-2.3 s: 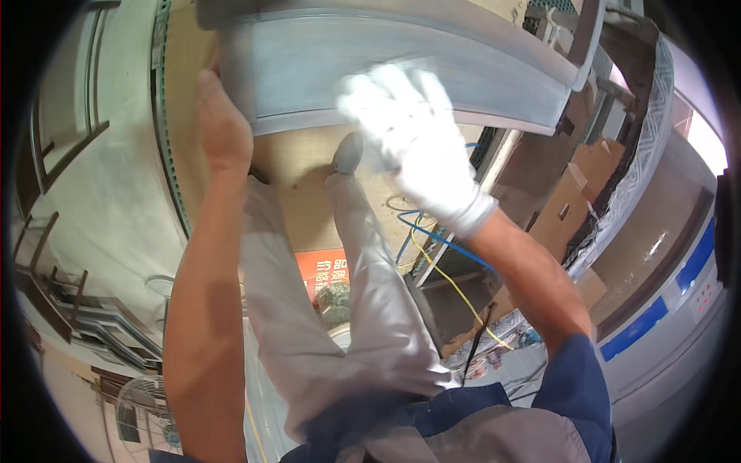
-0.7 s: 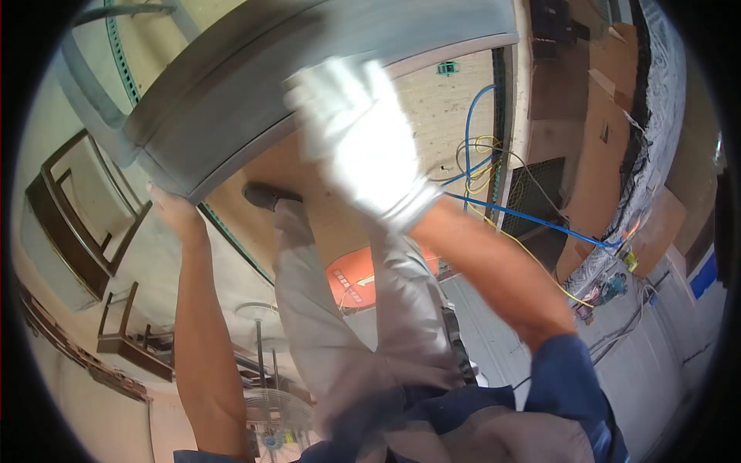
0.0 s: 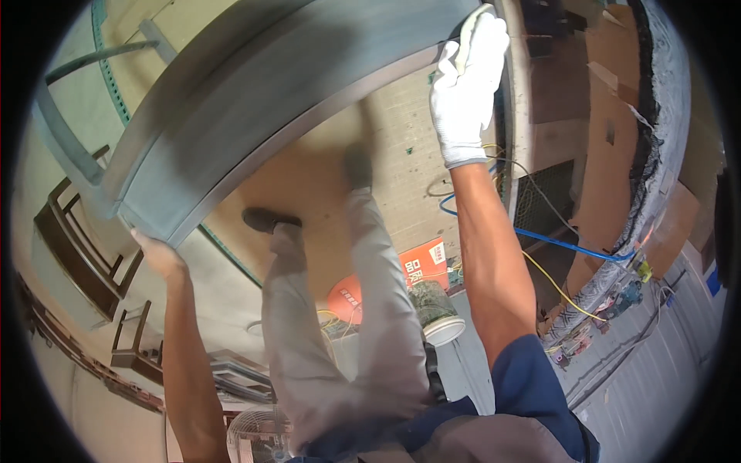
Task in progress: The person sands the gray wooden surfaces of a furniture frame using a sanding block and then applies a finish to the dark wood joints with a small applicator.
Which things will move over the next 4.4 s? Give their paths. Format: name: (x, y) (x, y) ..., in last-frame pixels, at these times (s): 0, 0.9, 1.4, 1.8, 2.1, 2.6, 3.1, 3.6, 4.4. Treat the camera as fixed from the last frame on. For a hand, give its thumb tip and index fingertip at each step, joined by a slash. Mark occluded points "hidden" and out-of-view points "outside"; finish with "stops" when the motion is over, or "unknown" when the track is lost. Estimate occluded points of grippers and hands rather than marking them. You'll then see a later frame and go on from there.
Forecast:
gray and dark wood furniture frame: (272, 81) (274, 63) (243, 63) (233, 52) (219, 56) (267, 18) (280, 42) (280, 42) (244, 63)
light gray sanding pad: (469, 41) (157, 213) (173, 226) (152, 228) (152, 232) (151, 224) (200, 256) (166, 233) (251, 122)
left hand: (133, 229)/(144, 223) (243, 238)/(227, 211) (221, 235)/(190, 207) (221, 211)/(195, 207) (208, 219)/(185, 219) (238, 196)/(211, 184) (286, 284)/(273, 263) (238, 303)/(238, 288) (94, 167)/(124, 156)
right hand: (451, 49)/(480, 15) (178, 239)/(140, 207) (190, 245)/(159, 225) (175, 231)/(143, 241) (167, 236)/(144, 236) (173, 231)/(142, 224) (221, 265)/(176, 240) (184, 246)/(153, 211) (273, 124)/(271, 95)

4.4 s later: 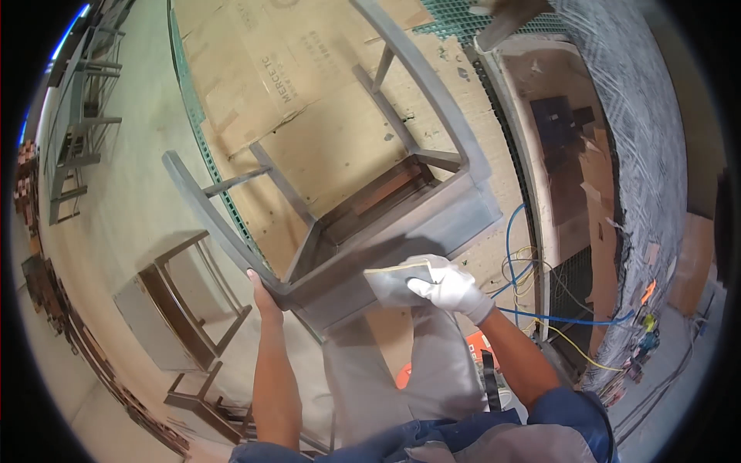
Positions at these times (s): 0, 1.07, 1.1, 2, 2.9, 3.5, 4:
gray and dark wood furniture frame: (365, 226) (266, 291) (258, 295) (282, 290) (394, 195) (374, 200) (392, 196)
light gray sanding pad: (397, 285) (312, 286) (309, 289) (338, 253) (554, 279) (647, 218) (658, 198)
left hand: (247, 272)/(266, 266) (205, 327)/(227, 326) (201, 332)/(222, 331) (230, 309)/(245, 318) (382, 137)/(370, 145) (370, 134)/(353, 146) (384, 287)/(366, 271)
right hand: (409, 288)/(403, 270) (333, 268)/(353, 265) (329, 272)/(348, 268) (354, 254)/(358, 257) (552, 286)/(540, 292) (647, 240)/(642, 244) (643, 249)/(647, 247)

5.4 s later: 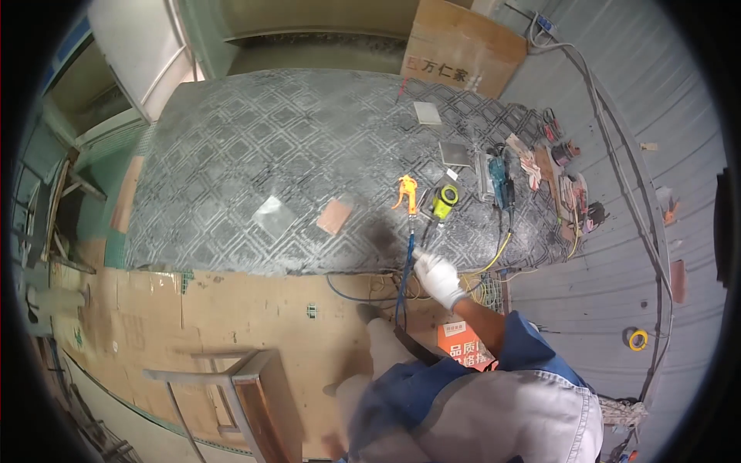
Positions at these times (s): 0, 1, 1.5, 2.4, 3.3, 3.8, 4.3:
gray and dark wood furniture frame: (237, 399) (237, 399) (237, 399) (253, 406) (260, 399) stops
small thin metal blade: hidden (439, 149) (337, 411) (261, 373) stops
left hand: (330, 427)/(332, 426) (334, 415)/(336, 417) (336, 413)/(334, 412) (245, 409)/(234, 408) (251, 401)/(236, 401) stops
right hand: (418, 263)/(417, 254) (441, 162)/(438, 161) (342, 413)/(343, 404) (261, 374)/(262, 370) (261, 373)/(260, 371) (262, 373)/(261, 373) (258, 375)/(255, 376)

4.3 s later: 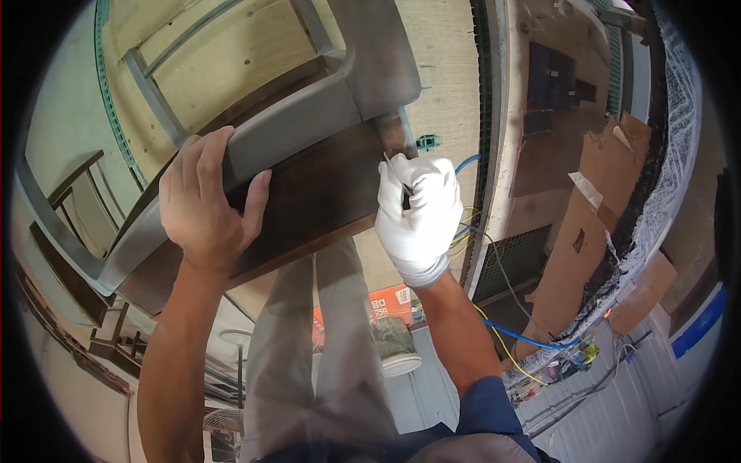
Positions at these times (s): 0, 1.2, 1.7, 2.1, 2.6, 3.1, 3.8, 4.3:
small thin metal blade: (391, 166) (422, 162) (405, 127) (396, 126) (391, 136) (395, 142) (395, 142) (390, 162)
left hand: (251, 166)/(230, 122) (268, 169)/(241, 126) (269, 168)/(239, 125) (268, 170)/(235, 127) (271, 175)/(236, 133) (272, 173)/(236, 132) (266, 170)/(232, 127) (263, 165)/(231, 128)
right hand: (387, 162)/(393, 167) (423, 180)/(432, 183) (396, 141)/(411, 152) (387, 132)/(399, 145) (388, 142)/(399, 149) (396, 150)/(403, 158) (391, 138)/(402, 161) (387, 164)/(395, 168)

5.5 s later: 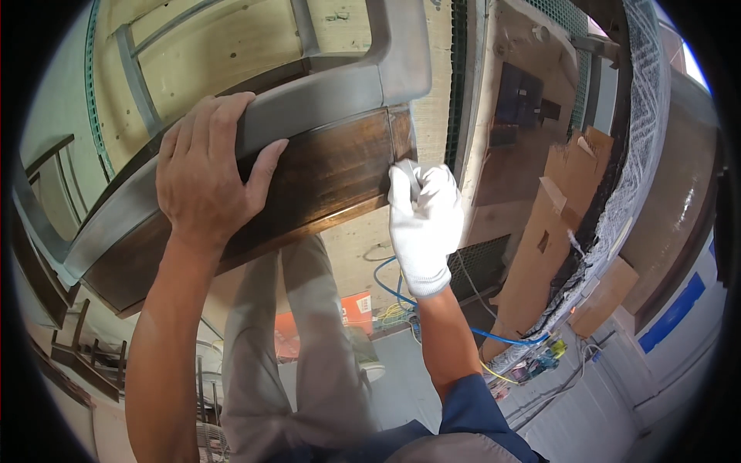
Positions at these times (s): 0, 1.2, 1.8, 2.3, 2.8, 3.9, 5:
gray and dark wood furniture frame: (261, 133) (250, 142) (251, 133) (249, 139) (251, 142) (251, 135) (246, 128)
small thin metal blade: (405, 168) (409, 171) (394, 124) (392, 128) (394, 128) (399, 149) (312, 192)
left hand: (270, 138)/(249, 94) (287, 136)/(277, 112) (282, 152)/(286, 96) (284, 163)/(282, 105) (287, 159)/(287, 104) (281, 158)/(284, 101) (295, 218)/(320, 195)
right hand: (395, 172)/(404, 173) (418, 168)/(419, 163) (388, 130)/(401, 129) (388, 135)/(399, 133) (389, 130)/(396, 131) (398, 156)/(407, 164) (317, 193)/(299, 161)

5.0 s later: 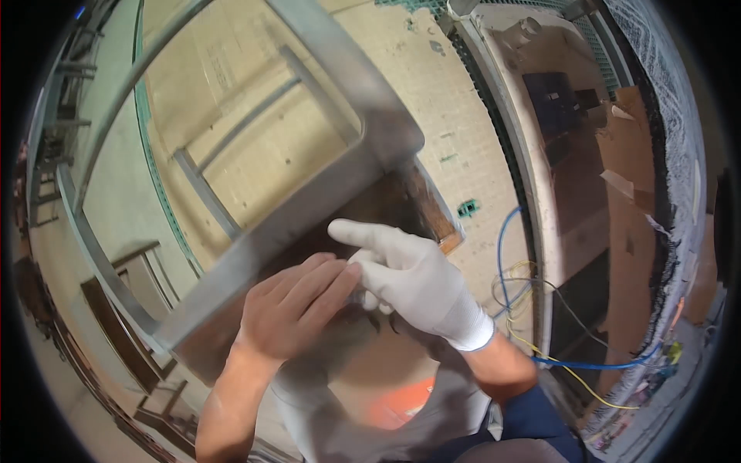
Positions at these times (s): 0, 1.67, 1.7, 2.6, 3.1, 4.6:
gray and dark wood furniture frame: (284, 226) (319, 160) (320, 162) (319, 192) (321, 188) (252, 224)
small thin metal blade: (353, 269) (327, 163) (329, 159) (344, 174) (348, 179) (244, 239)
left hand: (344, 294)/(355, 269) (317, 168)/(323, 168) (321, 166)/(329, 166) (332, 180)/(352, 179) (332, 180)/(349, 179) (251, 236)/(235, 232)
right hand: (357, 269)/(340, 244) (422, 202)/(409, 197) (424, 203)/(412, 198) (418, 222)/(422, 217) (419, 226)/(426, 222) (335, 239)/(302, 218)

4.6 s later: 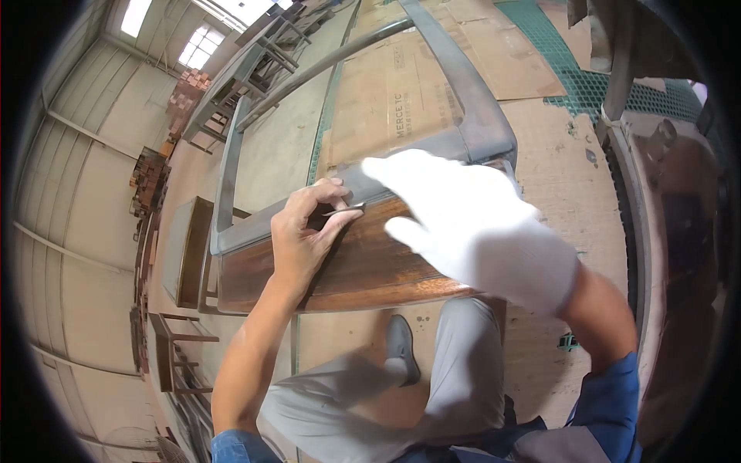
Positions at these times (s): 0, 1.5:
gray and dark wood furniture frame: (359, 203) (353, 234)
left hand: (353, 213)/(341, 197) (264, 229)/(257, 241)
right hand: (410, 225)/(387, 172) (416, 237)/(408, 218)

